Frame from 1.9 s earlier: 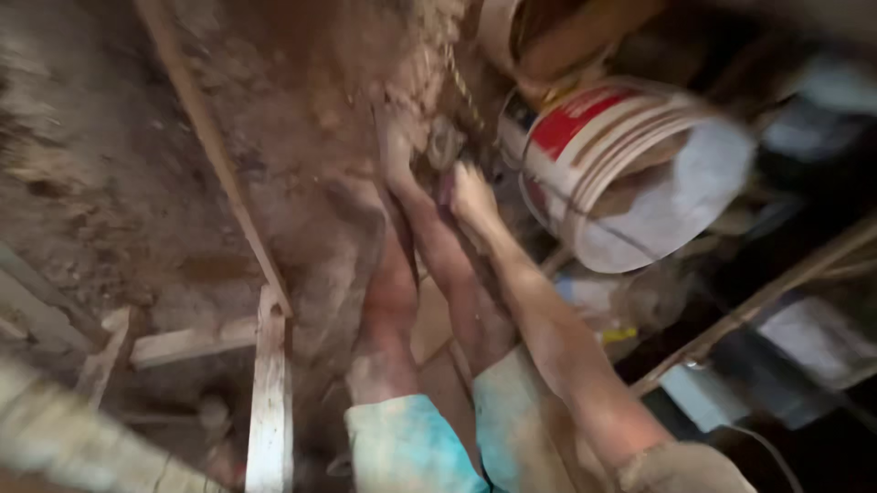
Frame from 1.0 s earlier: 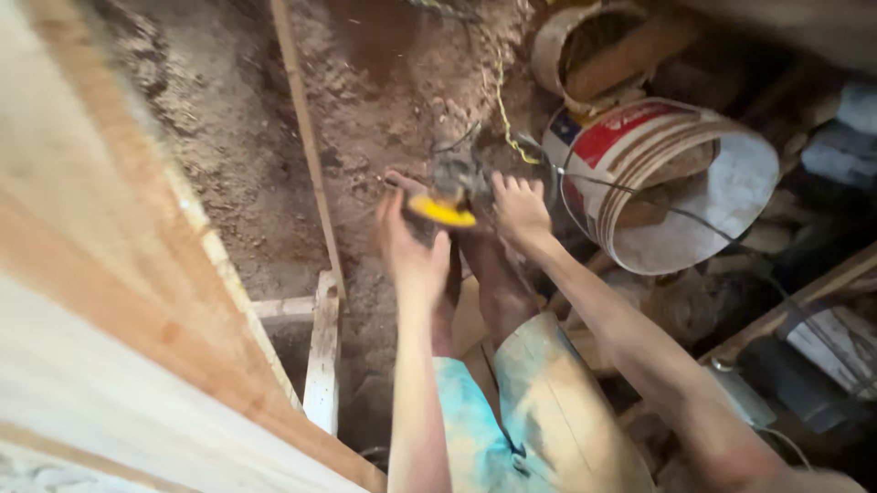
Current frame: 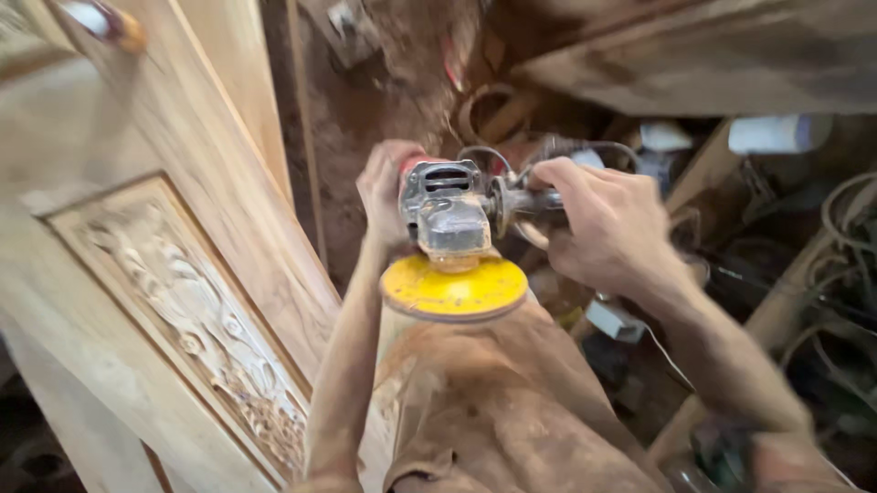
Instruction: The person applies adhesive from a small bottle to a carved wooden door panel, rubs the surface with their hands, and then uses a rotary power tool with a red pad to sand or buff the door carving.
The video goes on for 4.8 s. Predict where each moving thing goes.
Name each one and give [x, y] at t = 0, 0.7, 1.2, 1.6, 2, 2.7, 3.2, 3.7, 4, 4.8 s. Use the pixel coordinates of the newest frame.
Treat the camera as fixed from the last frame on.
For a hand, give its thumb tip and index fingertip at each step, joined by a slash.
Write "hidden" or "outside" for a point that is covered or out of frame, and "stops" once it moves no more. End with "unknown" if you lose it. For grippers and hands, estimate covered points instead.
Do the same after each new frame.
right hand: [538, 220]/[536, 173] outside outside [515, 379]/[507, 375] [473, 351]/[481, 321] outside outside/[365, 488] [393, 473]/[363, 464] [375, 483]/[346, 476] [387, 478]/[354, 468]

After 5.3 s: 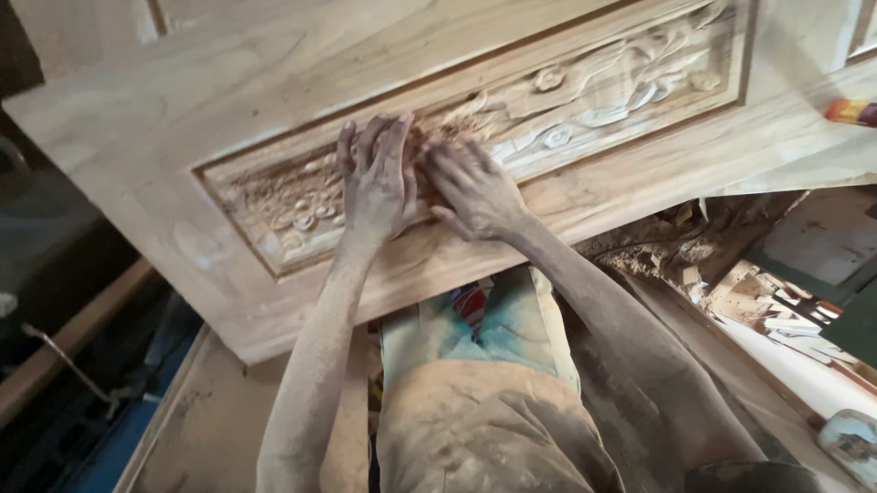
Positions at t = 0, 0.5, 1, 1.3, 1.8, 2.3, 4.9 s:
left hand: [405, 168]/[401, 120] [417, 164]/[416, 117] [442, 161]/[431, 113] [450, 159]/[443, 109] [448, 153]/[444, 104] [447, 148]/[426, 94] outside
right hand: [437, 213]/[430, 162] [433, 199]/[459, 135] [455, 220]/[454, 160] [448, 203]/[450, 153] [450, 186]/[468, 129] [445, 162]/[463, 102] outside

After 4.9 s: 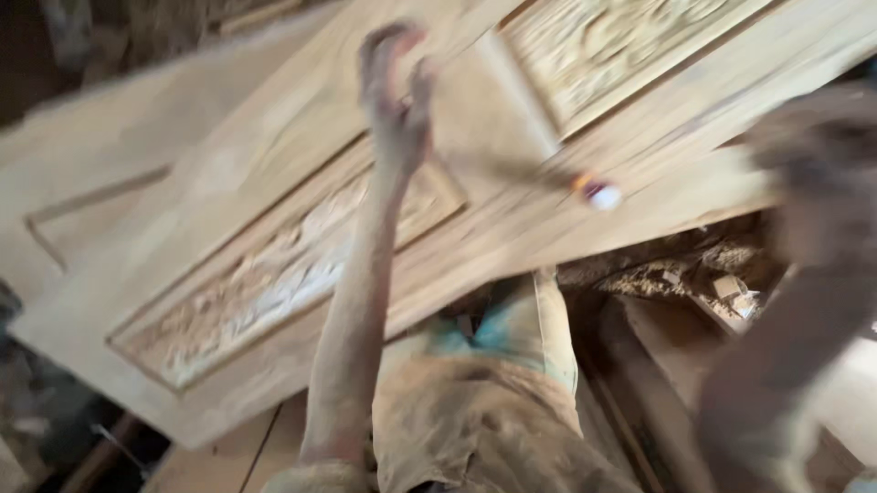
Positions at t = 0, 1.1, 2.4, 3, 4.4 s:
small glue bottle with white nozzle: [595, 190] [595, 190] [595, 190] [595, 190] [478, 159]
left hand: [435, 62]/[423, 34] [265, 339]/[246, 334] [242, 366]/[195, 363] [254, 361]/[210, 353] [258, 377]/[221, 372]
right hand: [798, 72]/[798, 63] [293, 263]/[295, 248] [271, 376]/[275, 367] [337, 383]/[335, 359] [424, 207]/[442, 174]

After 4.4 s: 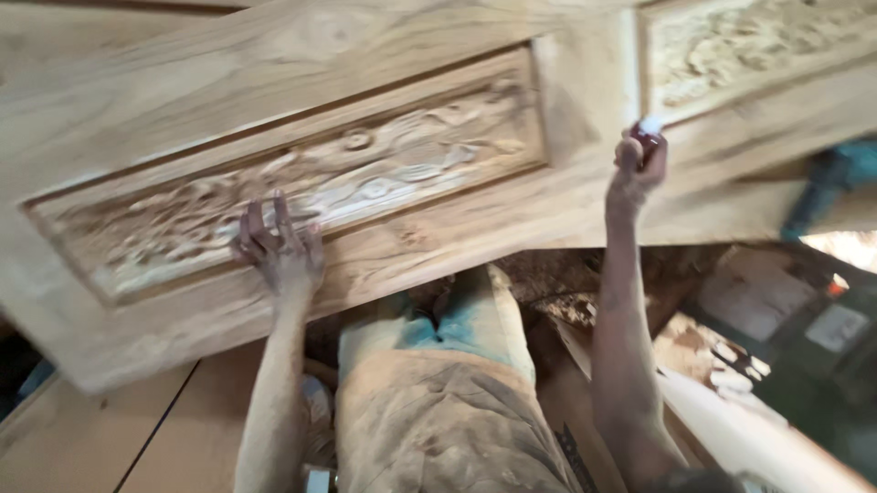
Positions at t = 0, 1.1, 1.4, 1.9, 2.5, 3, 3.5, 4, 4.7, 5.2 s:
small glue bottle with white nozzle: [644, 141] [374, 170] [368, 167] [367, 165] [366, 165] [354, 162] [380, 248] [264, 280] stops
left hand: [316, 226]/[290, 197] [291, 218]/[253, 202] [289, 216]/[251, 200] [288, 216]/[247, 202] [288, 215]/[246, 202] [283, 215]/[243, 201] [382, 276]/[365, 246] [279, 282]/[249, 274] [268, 281]/[233, 277] [268, 279]/[234, 276]
right hand: [628, 138]/[638, 126] [347, 192]/[355, 164] [341, 189]/[351, 163] [340, 188]/[350, 159] [343, 186]/[353, 162] [332, 184]/[345, 158] [365, 275]/[370, 243] [413, 249]/[399, 238] [310, 165]/[302, 159] [324, 158]/[310, 154]

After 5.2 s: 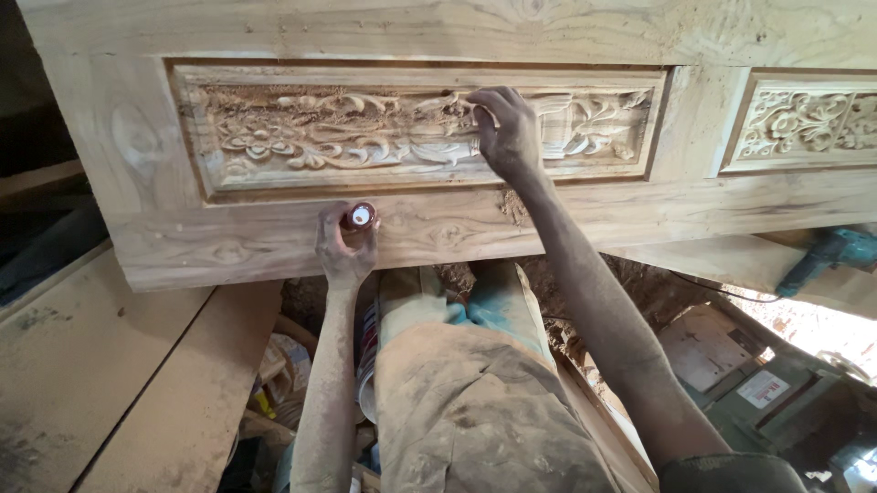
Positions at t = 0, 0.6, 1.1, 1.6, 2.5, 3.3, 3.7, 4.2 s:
small glue bottle with white nozzle: [359, 216] [361, 209] [363, 208] [377, 217] [791, 64] [783, 37] [815, 24] [855, 8]
teal power drill with red wheel: [828, 256] [828, 256] [828, 256] [828, 256] outside outside [864, 238] [546, 208]
left hand: [376, 218]/[350, 205] [376, 215]/[350, 200] [380, 212]/[351, 198] [381, 214]/[365, 204] [762, 82]/[766, 49] [733, 65]/[726, 24] [788, 233]/[775, 204] [546, 199]/[530, 183]
right hand: [477, 111]/[467, 103] [433, 155]/[451, 105] [413, 166]/[439, 104] [487, 208]/[526, 157] [804, 237]/[832, 255] [814, 343]/[850, 340] [668, 298]/[715, 267] [529, 266]/[534, 237]

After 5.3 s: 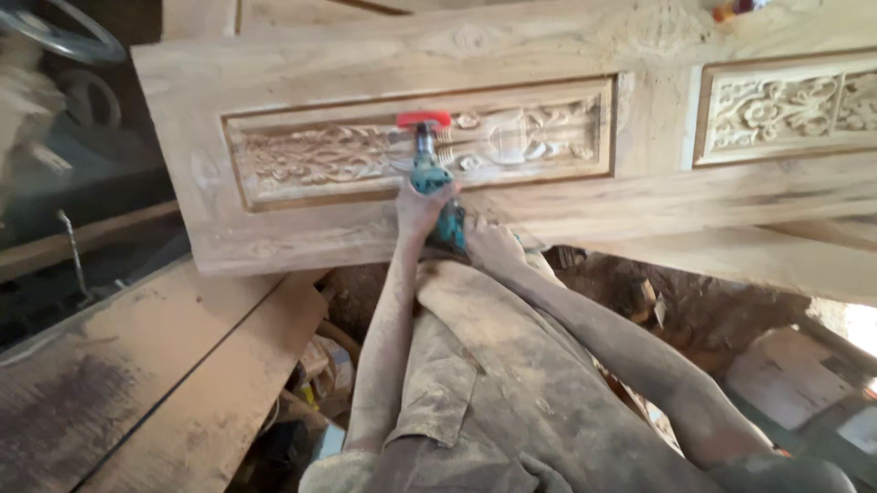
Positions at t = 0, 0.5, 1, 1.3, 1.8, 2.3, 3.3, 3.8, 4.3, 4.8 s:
teal power drill with red wheel: [432, 182] [424, 193] [449, 194] [463, 194] [431, 214] [479, 197] [443, 173] [434, 185] [438, 187] [428, 191]
left hand: [454, 185]/[426, 181] [444, 189]/[420, 185] [460, 188]/[446, 183] [479, 188]/[464, 181] [429, 201]/[419, 197] [492, 195]/[465, 194] [466, 191]/[447, 189] [456, 190]/[443, 189] [459, 187]/[443, 190] [447, 189]/[434, 191]
right hand: [470, 248]/[477, 228] [468, 239]/[472, 230] [487, 246]/[488, 222] [495, 240]/[499, 229] [459, 249]/[459, 239] [502, 255]/[504, 235] [477, 241]/[482, 236] [477, 247]/[477, 234] [478, 248]/[481, 238] [466, 249]/[470, 237]

